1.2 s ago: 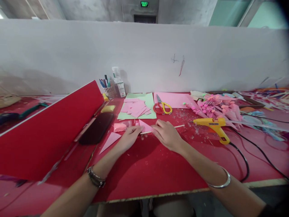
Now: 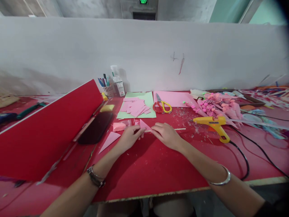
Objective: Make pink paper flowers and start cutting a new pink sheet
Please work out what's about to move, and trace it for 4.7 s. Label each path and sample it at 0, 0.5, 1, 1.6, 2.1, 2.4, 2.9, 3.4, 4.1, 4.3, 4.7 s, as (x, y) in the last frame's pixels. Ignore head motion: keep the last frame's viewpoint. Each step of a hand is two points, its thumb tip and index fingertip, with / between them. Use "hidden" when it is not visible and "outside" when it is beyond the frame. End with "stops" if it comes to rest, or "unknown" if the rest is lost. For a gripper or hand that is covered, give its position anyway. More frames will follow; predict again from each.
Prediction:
wooden skewer: (163, 130) (162, 132) (165, 133) (163, 136) (165, 134) (170, 133) (169, 140) (169, 139) (171, 139) (168, 136) (168, 137)
folded pink paper petal piece: (144, 126) (143, 129) (144, 130) (145, 133) (145, 132) (144, 131) (148, 138) (149, 138) (152, 141) (149, 137) (150, 140)
left hand: (146, 129)/(142, 138) (146, 131)/(142, 140) (147, 131)/(140, 140) (148, 135)/(143, 144) (148, 134)/(143, 144) (147, 130)/(145, 143) (152, 139)/(145, 145) (152, 138)/(148, 145) (153, 141)/(147, 145) (150, 135)/(146, 145) (151, 142)/(144, 146)
right hand: (151, 131)/(152, 134) (150, 134)/(151, 137) (149, 137)/(152, 136) (150, 138)/(153, 143) (150, 136)/(151, 138) (152, 135)/(153, 137) (152, 140)/(154, 145) (152, 139)/(155, 145) (153, 140)/(156, 147) (151, 138)/(152, 141) (152, 140)/(154, 145)

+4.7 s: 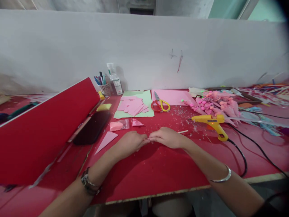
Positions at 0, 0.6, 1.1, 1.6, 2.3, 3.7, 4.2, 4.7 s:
wooden skewer: (166, 136) hidden hidden (162, 132) (172, 128) stops
folded pink paper petal piece: (149, 140) (150, 140) (150, 140) (140, 129) (144, 132) (145, 125) stops
left hand: (150, 141)/(143, 146) (151, 141)/(142, 142) (151, 140)/(142, 141) (141, 132)/(136, 130) (148, 135)/(148, 126) (145, 127)/(148, 127) (144, 127)/(147, 129) (145, 128)/(149, 125)
right hand: (150, 140)/(152, 144) (152, 140)/(157, 147) (152, 140)/(157, 147) (152, 133)/(151, 135) (148, 130)/(148, 126) (151, 130)/(147, 128) (151, 132)/(148, 131) (151, 131)/(148, 133)

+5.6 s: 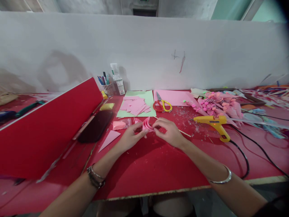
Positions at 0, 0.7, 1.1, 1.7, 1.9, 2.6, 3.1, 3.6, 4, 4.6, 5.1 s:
folded pink paper petal piece: (148, 125) (149, 126) (148, 127) (149, 124) (152, 123) stops
folded pink paper petal piece: (137, 121) (137, 121) (137, 121) (137, 121) (137, 121) (139, 122) (143, 131) (144, 142) (149, 125) (148, 126) (150, 123)
left hand: (149, 130)/(150, 130) (146, 130)/(152, 128) (147, 129)/(152, 126) (140, 128)/(145, 120) (136, 123)/(139, 117) (134, 121)/(135, 119) (143, 127)/(143, 130) (146, 138)/(150, 139) (147, 129)/(149, 123) (143, 131)/(149, 123) (130, 118)/(133, 116)
right hand: (155, 129)/(153, 130) (158, 128)/(154, 129) (156, 129)/(153, 131) (158, 128)/(155, 128) (160, 125)/(157, 125) (164, 124)/(160, 124) (156, 129)/(149, 126) (149, 139)/(147, 139) (153, 129)/(152, 129) (154, 128)/(154, 129) (156, 126)/(155, 127)

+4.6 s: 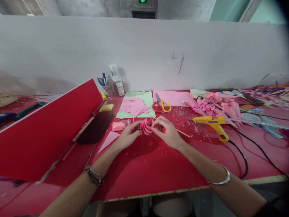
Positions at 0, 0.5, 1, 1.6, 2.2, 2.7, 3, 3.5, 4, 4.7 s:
folded pink paper petal piece: (152, 124) (152, 124) (152, 124) (150, 124) (142, 123) (142, 122) (142, 124) (143, 128) stops
folded pink paper petal piece: (147, 127) (149, 123) (151, 144) stops
yellow hot glue gun: (214, 124) (214, 124) (214, 124) (214, 124) (214, 124) (214, 124) (214, 124) (214, 124) (214, 117) (170, 115)
left hand: (142, 131)/(148, 123) (129, 119)/(132, 117) (135, 121)/(136, 120) (138, 124)/(140, 123) (139, 123)/(144, 120) (140, 124)/(145, 123) (140, 128)/(142, 137) (141, 128)/(144, 140) stops
right hand: (153, 128)/(153, 130) (155, 126)/(154, 127) (155, 142)/(153, 144) (154, 127)/(154, 127) (148, 126)/(147, 127) (148, 124)/(148, 126) (148, 125)/(147, 127) (216, 134)/(224, 135) (215, 125)/(218, 124) (166, 124)/(173, 120)

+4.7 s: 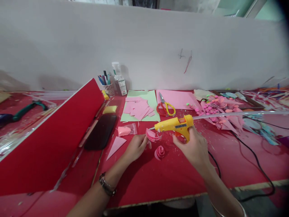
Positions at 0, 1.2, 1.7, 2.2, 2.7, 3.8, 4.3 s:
folded pink paper petal piece: (152, 135) (151, 135) (151, 134) (150, 134) (150, 134) (150, 135) (146, 135)
yellow hot glue gun: (179, 126) (177, 126) (177, 126) (178, 126) (177, 127) (210, 127) (210, 128)
left hand: (149, 136)/(150, 148) (149, 136)/(150, 148) (148, 136)/(149, 148) (148, 135)/(148, 148) (148, 135)/(149, 147) (146, 135)/(147, 146) (141, 133)/(140, 142)
right hand: (175, 135)/(182, 130) (177, 134)/(179, 128) (178, 135)/(180, 130) (179, 136)/(181, 130) (180, 136)/(182, 130) (210, 136)/(212, 132) (212, 138)/(216, 133)

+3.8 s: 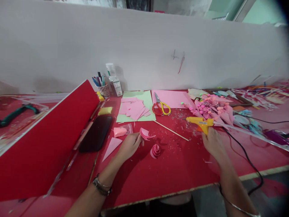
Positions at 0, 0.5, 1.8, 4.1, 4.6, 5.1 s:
folded pink paper petal piece: (145, 134) (141, 134) (142, 134) (144, 134) (144, 135) (146, 142)
yellow hot glue gun: (203, 124) (203, 125) (200, 119) (197, 122) stops
left hand: (142, 135)/(142, 145) (136, 133)/(136, 142) (137, 133)/(136, 142) (138, 134)/(138, 143) stops
right hand: (203, 133)/(205, 129) (205, 135)/(209, 130) (201, 128)/(206, 122) unknown

